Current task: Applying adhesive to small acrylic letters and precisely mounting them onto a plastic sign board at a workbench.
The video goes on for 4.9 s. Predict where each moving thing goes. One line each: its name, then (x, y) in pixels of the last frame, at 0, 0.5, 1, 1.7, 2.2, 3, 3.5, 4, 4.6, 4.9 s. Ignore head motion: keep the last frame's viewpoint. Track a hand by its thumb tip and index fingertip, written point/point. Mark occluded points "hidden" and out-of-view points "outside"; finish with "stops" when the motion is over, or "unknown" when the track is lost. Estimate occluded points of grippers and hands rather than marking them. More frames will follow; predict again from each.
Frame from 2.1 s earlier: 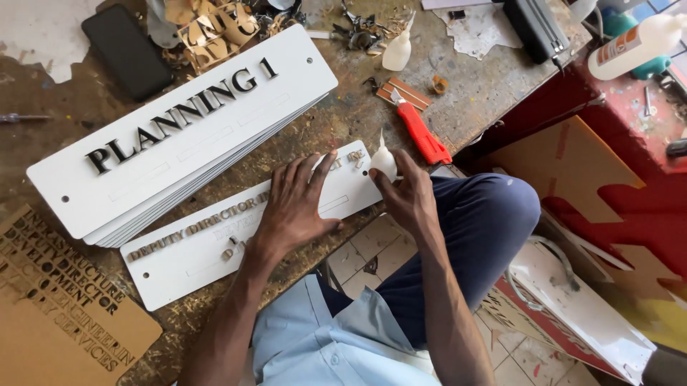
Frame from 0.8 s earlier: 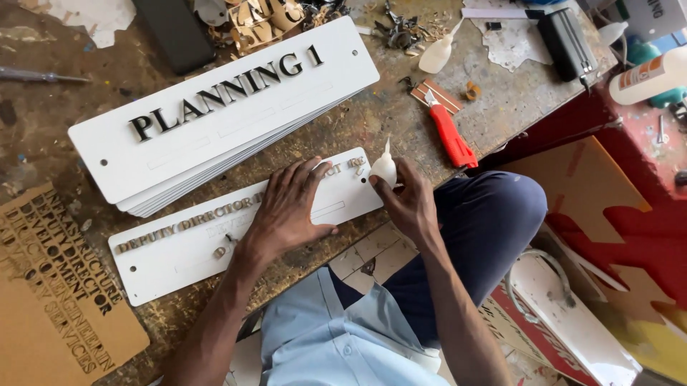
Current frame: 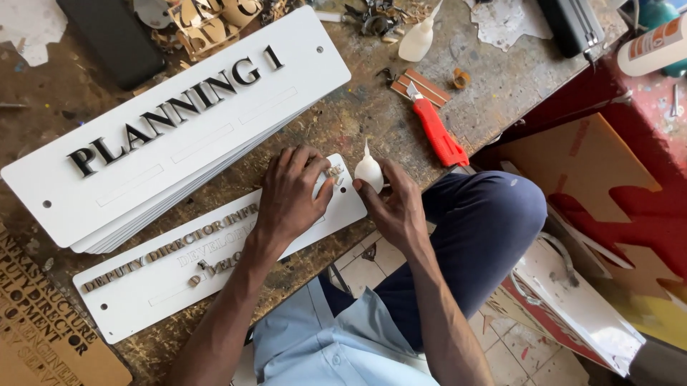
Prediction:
small white glue bottle with thin nozzle: (368, 173) (369, 171) (389, 165) (382, 159) (401, 158) (408, 159) (387, 164) (375, 168) stops
small acrylic letter U: (339, 181) (339, 181) (339, 181) (339, 181) (339, 181) (344, 180) (298, 171) stops
small acrylic letter R: (331, 173) (330, 173) (291, 169) (305, 174) (331, 195) (334, 203) stops
left hand: (329, 180)/(327, 167) (335, 177)/(334, 168) (295, 177)/(292, 168) (307, 184)/(305, 174) (330, 203)/(326, 194) (337, 188)/(340, 180) (297, 185)/(293, 175) (295, 185)/(294, 177) (296, 182)/(296, 173) (297, 181)/(296, 171)
right hand: (354, 178)/(364, 167) (355, 179)/(365, 165) (383, 169)/(390, 159) (378, 156)/(379, 154) (406, 153)/(399, 150) (414, 156)/(405, 151) (384, 162)/(390, 155) (364, 166)/(374, 162) stops

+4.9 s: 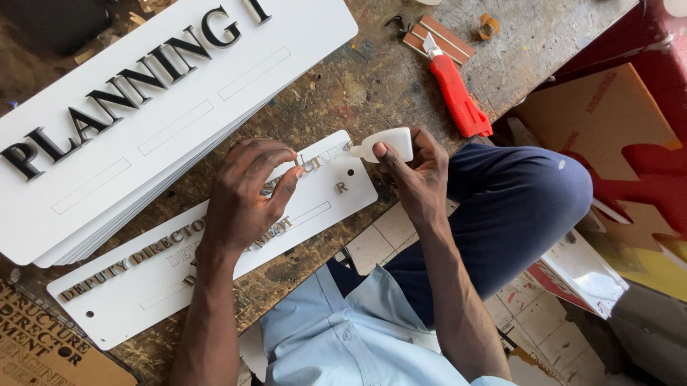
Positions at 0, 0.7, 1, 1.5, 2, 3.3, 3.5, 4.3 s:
small white glue bottle with thin nozzle: (385, 146) (385, 145) (388, 146) (391, 148) (394, 145) (413, 136) (416, 136) (422, 137)
small acrylic letter U: (298, 161) (299, 159) (298, 159) (299, 159) (298, 159) (317, 165) (325, 159) (327, 156)
left hand: (299, 169)/(297, 157) (298, 169)/(296, 157) (296, 168)/(294, 158) (297, 168)/(295, 159) (295, 168)/(295, 158) (318, 171)/(314, 163) (327, 163)/(321, 158) (328, 161)/(322, 156)
right hand: (376, 145)/(385, 138) (376, 145)/(386, 139) (378, 143)/(387, 138) (381, 143)/(389, 140) (386, 141)/(393, 138) (421, 129)/(419, 125) (426, 131)/(421, 124) (436, 137)/(430, 125)

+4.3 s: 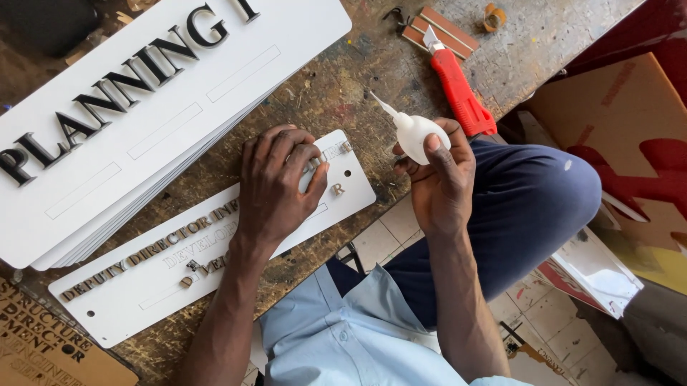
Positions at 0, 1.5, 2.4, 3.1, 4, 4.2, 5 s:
left hand: (323, 162)/(317, 158) (327, 161)/(319, 158) (328, 162)/(319, 157) (332, 169)/(317, 151) (237, 174)/(246, 150) (213, 166)/(228, 143) (328, 198)/(320, 185)
right hand: (434, 138)/(429, 124) (437, 142)/(430, 127) (429, 143)/(424, 126) (434, 143)/(428, 126) (430, 141)/(427, 125) (433, 137)/(429, 122) (422, 145)/(424, 128)

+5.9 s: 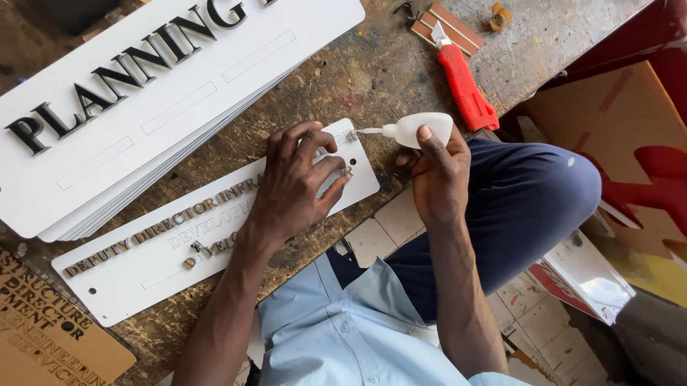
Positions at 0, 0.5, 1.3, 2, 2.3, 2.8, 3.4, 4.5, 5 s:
small white glue bottle with thin nozzle: (422, 130) (430, 129) (400, 135) (398, 135) (399, 137) (403, 135) (403, 134) (404, 135) (415, 129)
small acrylic letter R: (346, 173) (353, 133) (304, 142) (308, 141) (310, 141) (310, 141) (310, 141) (319, 145) (324, 145)
left hand: (341, 178)/(337, 169) (353, 134)/(348, 130) (303, 151)/(298, 141) (308, 150)/(303, 140) (309, 150)/(306, 140) (309, 149)/(304, 141) (309, 148)/(304, 140) (318, 151)/(314, 143) (323, 151)/(318, 143)
right hand: (421, 127)/(418, 118) (432, 128)/(427, 117) (391, 133)/(399, 128) (387, 134)/(395, 127) (389, 136)/(396, 129) (393, 133)/(402, 127) (393, 133)/(401, 127) (393, 133)/(402, 127) (412, 127)/(416, 119)

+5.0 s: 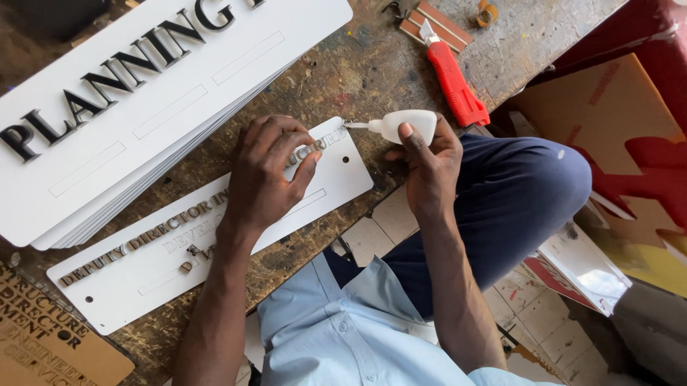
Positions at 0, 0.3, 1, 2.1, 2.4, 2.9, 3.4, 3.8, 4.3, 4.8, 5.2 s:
small white glue bottle with thin nozzle: (407, 127) (416, 122) (422, 120) (399, 102) stops
small acrylic letter R: (318, 145) (332, 139) stops
left hand: (317, 151)/(311, 142) (328, 147)/(323, 138) (328, 143)/(322, 136) (329, 143)/(323, 136) (329, 143)/(324, 137) (329, 142)/(325, 136) (328, 143)/(323, 135) (327, 143)/(323, 137) (328, 148)/(323, 136) (288, 131)/(292, 128) (293, 134)/(300, 132)
right hand: (404, 124)/(408, 116) (420, 124)/(422, 111) (413, 130)/(434, 109) (381, 108)/(407, 87) (380, 111)/(410, 84) (413, 127)/(439, 124) (343, 140)/(338, 133) (344, 139)/(338, 139) (346, 140)/(338, 140) (356, 138)/(345, 133) (359, 140)/(351, 135)

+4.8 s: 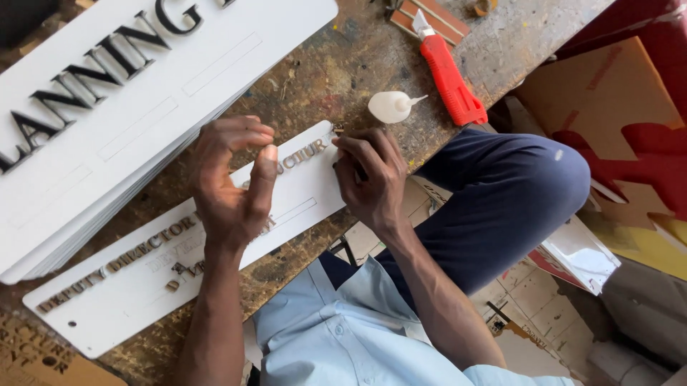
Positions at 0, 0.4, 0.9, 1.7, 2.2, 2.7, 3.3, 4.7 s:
small white glue bottle with thin nozzle: (390, 106) (390, 106) (390, 106) (390, 106) (390, 106) (390, 106) (390, 106) (393, 144)
left hand: (269, 147)/(274, 143) (275, 148)/(282, 145) (304, 159)/(303, 146) (316, 151)/(312, 143) (313, 151)/(311, 144) (312, 152)/(313, 144) (314, 157)/(311, 142) (334, 152)/(322, 146)
right hand: (345, 146)/(332, 143) (347, 149)/(339, 144) (354, 162)/(345, 156) (342, 159)/(330, 148) (340, 161)/(325, 151) (341, 161)/(323, 151) (340, 156)/(327, 145) (372, 147)/(386, 127)

